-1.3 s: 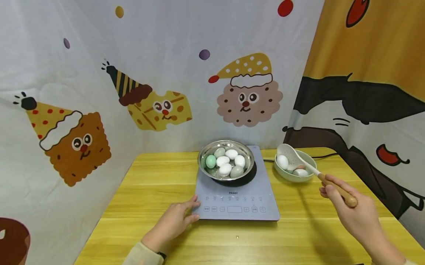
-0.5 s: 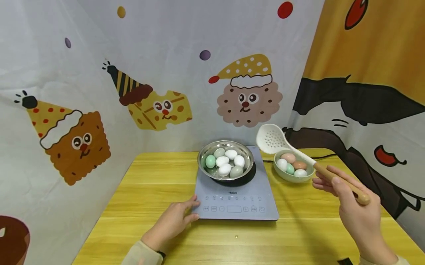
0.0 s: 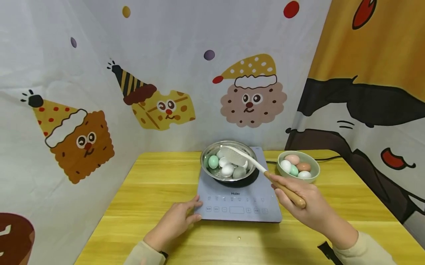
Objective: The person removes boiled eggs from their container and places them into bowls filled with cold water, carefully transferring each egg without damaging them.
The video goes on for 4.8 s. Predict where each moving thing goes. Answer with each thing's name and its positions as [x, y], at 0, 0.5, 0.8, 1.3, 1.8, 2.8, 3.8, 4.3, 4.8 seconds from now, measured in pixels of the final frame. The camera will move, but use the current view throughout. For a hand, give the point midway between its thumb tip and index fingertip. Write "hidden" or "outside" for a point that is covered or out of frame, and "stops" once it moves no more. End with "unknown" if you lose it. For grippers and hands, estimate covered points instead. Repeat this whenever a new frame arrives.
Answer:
white slotted spoon with wooden handle: [258, 166] [254, 171] [246, 172] [250, 168] [254, 169] [335, 169] [347, 164] [297, 157] [240, 162]
white egg: [227, 171] [226, 173] [222, 173] [218, 171] [214, 166] [292, 153] [301, 162] stops
right hand: [275, 184] [272, 191] [263, 191] [276, 178] [282, 164] [378, 171] [368, 177] [329, 170] [249, 179]

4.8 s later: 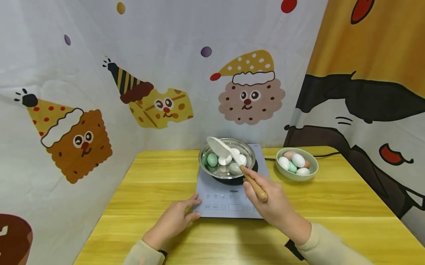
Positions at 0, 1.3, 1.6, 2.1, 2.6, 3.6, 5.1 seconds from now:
white slotted spoon with wooden handle: [237, 160] [248, 169] [250, 166] [285, 162] [338, 174] [337, 176] [256, 162]
green egg: [212, 160] [213, 167] [212, 160] [244, 150] [296, 159] [292, 166] [292, 166]
right hand: [247, 177] [269, 171] [274, 163] [318, 163] [375, 178] [362, 184] [275, 178]

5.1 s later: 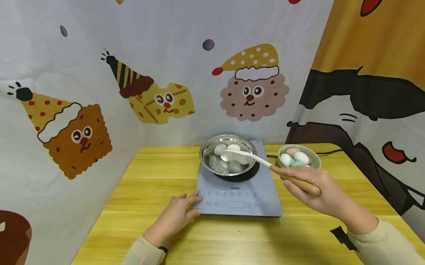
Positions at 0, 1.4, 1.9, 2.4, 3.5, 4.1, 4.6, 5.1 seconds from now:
white slotted spoon with wooden handle: [261, 161] [290, 156] [361, 167] [368, 168] [331, 158] [247, 158] [247, 164] [250, 166]
grey egg: [235, 167] [247, 150] [311, 153] [316, 159] [314, 166] stops
white egg: [232, 159] [232, 159] [232, 159] [232, 159] [232, 159] [232, 159] [218, 166] [215, 165]
right hand: [281, 178] [325, 153] [404, 171] [406, 172] [364, 171] [260, 176] [263, 181] [273, 171]

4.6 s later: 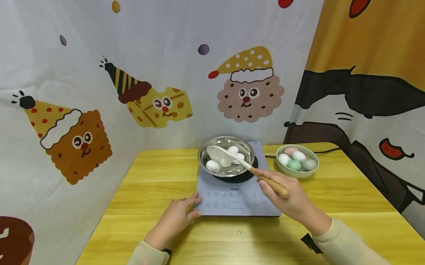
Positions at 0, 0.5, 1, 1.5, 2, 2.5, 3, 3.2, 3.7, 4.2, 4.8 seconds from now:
white slotted spoon with wooden handle: [244, 163] [247, 165] [250, 166] [284, 156] [355, 159] [359, 158] [358, 151] [336, 147] [261, 152] [253, 160] [249, 161]
white egg: [213, 166] [213, 165] [213, 162] [240, 146] [306, 144] [310, 149] [305, 150] stops
white egg: [238, 158] [238, 158] [238, 158] [238, 158] [238, 158] [238, 158] [238, 158] [238, 158] [238, 158] [225, 169] [210, 163]
right hand: [259, 179] [269, 169] [277, 162] [319, 156] [395, 162] [391, 159] [377, 159] [359, 159] [276, 169] [272, 172] [274, 155]

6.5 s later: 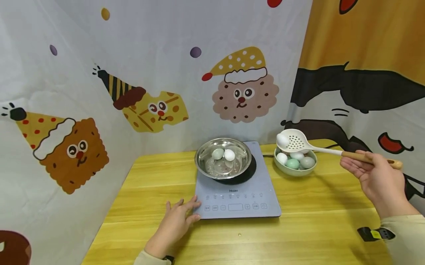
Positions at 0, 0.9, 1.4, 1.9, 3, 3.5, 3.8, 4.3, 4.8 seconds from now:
white slotted spoon with wooden handle: [327, 151] [329, 137] [321, 151] [290, 140] [274, 166] [303, 176] [317, 191] [331, 203] [346, 202]
white egg: [283, 140] [268, 158] [268, 158] [268, 158] [262, 164] [269, 174] [273, 183] [281, 190] [289, 190]
right hand: [364, 148] [364, 136] [351, 158] [300, 148] [279, 174] [327, 177] [353, 187] [381, 201] [408, 201]

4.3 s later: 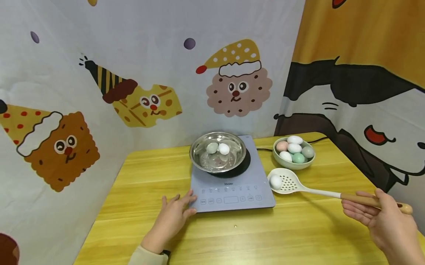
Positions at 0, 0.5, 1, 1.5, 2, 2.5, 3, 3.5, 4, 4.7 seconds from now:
white slotted spoon with wooden handle: [323, 193] [337, 191] [308, 169] [303, 169] [301, 169] [270, 145] [246, 152] [244, 159] [245, 154] [347, 143]
white egg: [276, 182] [284, 182] [281, 153] [282, 148] [290, 149] stops
white egg: [224, 149] [224, 149] [224, 149] [224, 149] [224, 149] [224, 149] [222, 156] [206, 164] [204, 150] [294, 134]
right hand: [369, 190] [394, 188] [360, 173] [350, 180] [346, 188] [291, 157] [261, 164] [263, 155] [270, 148] [386, 138]

